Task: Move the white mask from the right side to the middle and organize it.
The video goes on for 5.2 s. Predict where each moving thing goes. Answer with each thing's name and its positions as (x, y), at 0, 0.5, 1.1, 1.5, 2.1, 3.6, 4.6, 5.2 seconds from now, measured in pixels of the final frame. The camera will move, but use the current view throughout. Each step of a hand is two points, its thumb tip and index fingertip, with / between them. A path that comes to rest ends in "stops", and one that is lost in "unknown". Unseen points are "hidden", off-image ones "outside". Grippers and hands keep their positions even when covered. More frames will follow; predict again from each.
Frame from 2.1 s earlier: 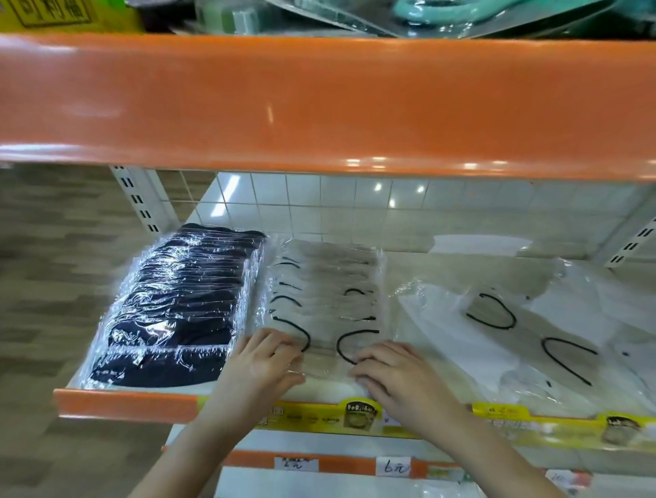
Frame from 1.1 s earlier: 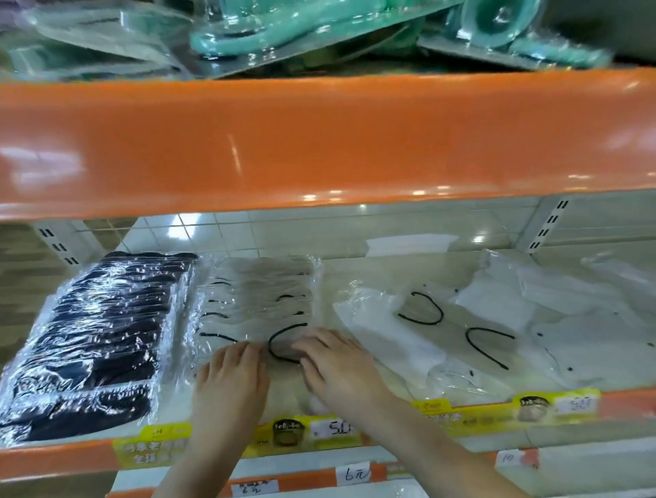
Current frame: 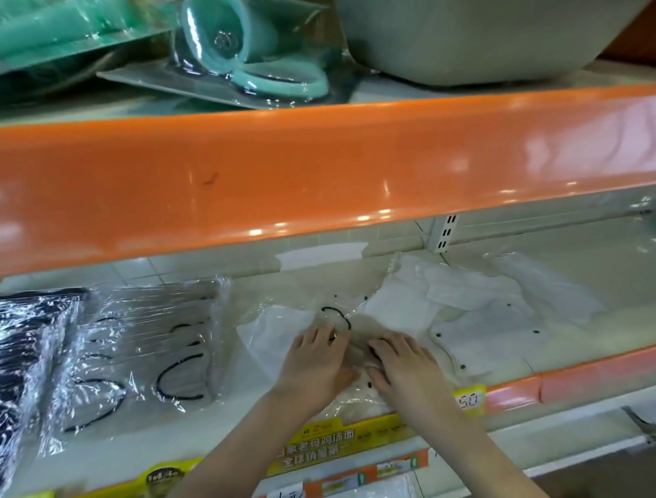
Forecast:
gray wrapped mask with black ear loops: (357, 344) (345, 322) (185, 343) (134, 401) (134, 393) hidden (141, 385) (141, 385)
white wrapped mask: (322, 256) (322, 256) (322, 256) (322, 256) (322, 256) (319, 255) (322, 304) (293, 295)
left hand: (356, 366)/(348, 328) (324, 321)/(331, 324) (143, 347)/(162, 333) (68, 420)/(98, 403) (121, 433)/(119, 418) (278, 267)/(282, 254) (297, 335)/(300, 334) (295, 315)/(283, 305)
right hand: (372, 369)/(376, 361) (377, 342)/(365, 320) (241, 350)/(224, 339) (194, 426)/(158, 409) (145, 418)/(158, 414) (349, 255)/(347, 242) (347, 319)/(349, 322) (311, 314)/(307, 302)

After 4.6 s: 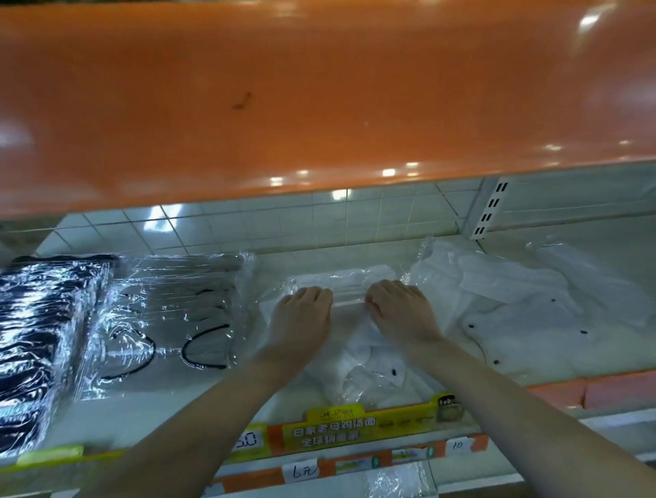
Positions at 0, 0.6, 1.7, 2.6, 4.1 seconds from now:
white wrapped mask: (346, 285) (317, 275) (305, 265) stops
white wrapped mask: (438, 289) (438, 289) (557, 294) (614, 300) (307, 287)
left hand: (320, 315)/(322, 315) (318, 295)/(306, 284) (426, 334)/(413, 340) (429, 325)/(412, 311) (292, 293)/(285, 290)
right hand: (372, 303)/(374, 307) (335, 295)/(331, 283) (476, 310)/(473, 318) (474, 305)/(466, 302) (340, 293)/(341, 293)

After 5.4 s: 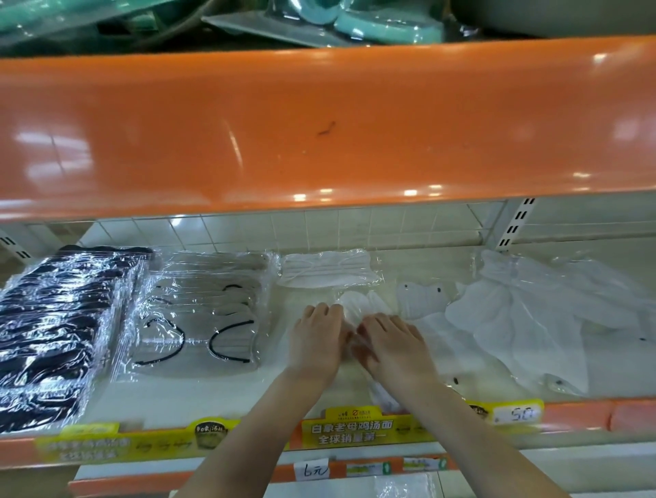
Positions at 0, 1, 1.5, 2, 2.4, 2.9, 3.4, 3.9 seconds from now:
white wrapped mask: (359, 316) (373, 292) (349, 298) (337, 296) (343, 265) (335, 280) stops
white wrapped mask: (383, 392) (383, 392) (383, 392) (383, 392) (383, 392) (383, 392) (383, 392) (374, 345)
left hand: (343, 319)/(340, 308) (357, 326)/(370, 296) (305, 306)/(287, 284) (305, 292)/(286, 274) (306, 285)/(326, 265) (316, 289)/(316, 267) (328, 294)/(315, 271) (365, 353)/(357, 349)
right hand: (352, 360)/(364, 344) (398, 284)/(383, 279) (393, 303)/(408, 262) (374, 323)/(359, 304) (374, 284)/(358, 260) (354, 290)/(345, 270) (339, 292)/(343, 269) (372, 354)/(375, 332)

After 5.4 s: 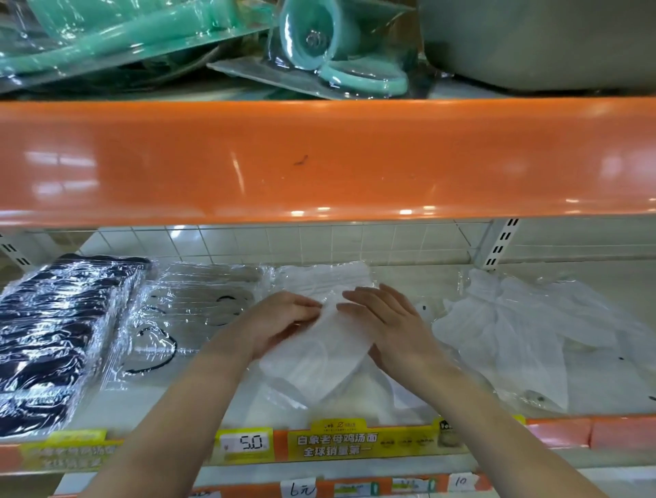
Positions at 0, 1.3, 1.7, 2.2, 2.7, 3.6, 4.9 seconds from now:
white wrapped mask: (320, 351) (334, 296) (333, 297) (333, 301) (319, 295) stops
white wrapped mask: (410, 395) (410, 395) (410, 395) (410, 395) (414, 361) (429, 363) (346, 308)
left hand: (321, 311)/(329, 312) (326, 320)/(320, 324) (322, 311)/(313, 300) (325, 312)/(316, 292) (381, 338)/(379, 322) (385, 335)/(392, 334) (293, 317)/(293, 305)
right hand: (370, 335)/(343, 303) (347, 301)/(346, 284) (356, 292)/(367, 288) (343, 306)/(349, 289) (396, 321)/(387, 313) (414, 373)/(415, 347) (375, 342)/(381, 311)

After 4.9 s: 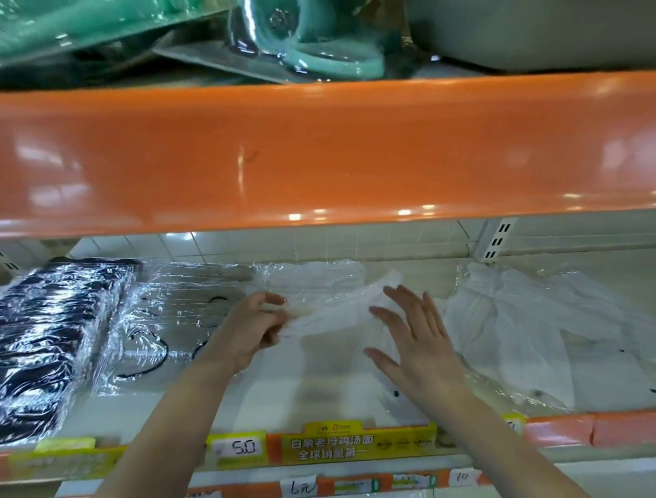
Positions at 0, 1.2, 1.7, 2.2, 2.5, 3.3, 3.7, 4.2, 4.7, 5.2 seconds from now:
white wrapped mask: (338, 308) (320, 293) (323, 300) (318, 303) (313, 301) stops
gray wrapped mask with black ear loops: (395, 375) (395, 375) (395, 375) (395, 375) (395, 375) (441, 338) (459, 319) (419, 293) (354, 280) (328, 303)
left hand: (286, 318)/(285, 305) (283, 296)/(305, 280) (294, 313)/(301, 304) (295, 310)/(297, 315) (334, 321)/(346, 305) (405, 339)/(389, 323) (422, 332)/(419, 327) (370, 291)/(369, 279) (322, 297)/(318, 305) (297, 327)/(323, 324)
right hand: (370, 341)/(375, 309) (360, 308)/(345, 291) (348, 304)/(347, 294) (336, 308)/(336, 290) (382, 309)/(375, 294) (417, 365)/(416, 359) (429, 356)/(420, 351) (415, 310)/(412, 309) (397, 300)/(393, 298) (379, 306)/(377, 282)

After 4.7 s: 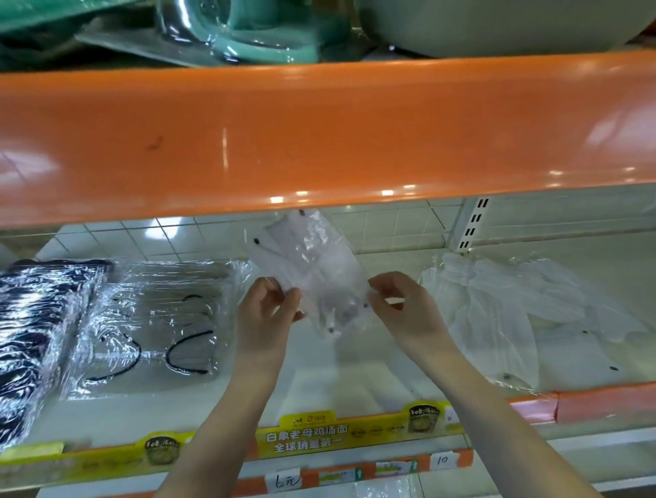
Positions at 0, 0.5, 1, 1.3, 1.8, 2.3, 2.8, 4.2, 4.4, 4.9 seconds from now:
gray wrapped mask with black ear loops: (313, 272) (287, 296) (294, 322) (249, 315) (202, 319) (136, 301) (118, 364) (167, 355) hidden hidden
left hand: (293, 291)/(290, 299) (269, 322)/(293, 318) (281, 339)/(266, 284) (253, 288)/(242, 299) (213, 313)/(236, 326) (134, 311)/(148, 307) (112, 387)/(133, 367) (412, 339)/(422, 320) (454, 367)/(460, 354) (477, 355)/(465, 345)
right hand: (368, 292)/(365, 290) (350, 298)/(348, 275) (338, 285)/(332, 273) (281, 247)/(277, 224) (283, 334)/(267, 323) (198, 308)/(186, 300) (185, 393)/(165, 376) (447, 368)/(454, 342) (464, 357)/(486, 311) (503, 353)/(500, 329)

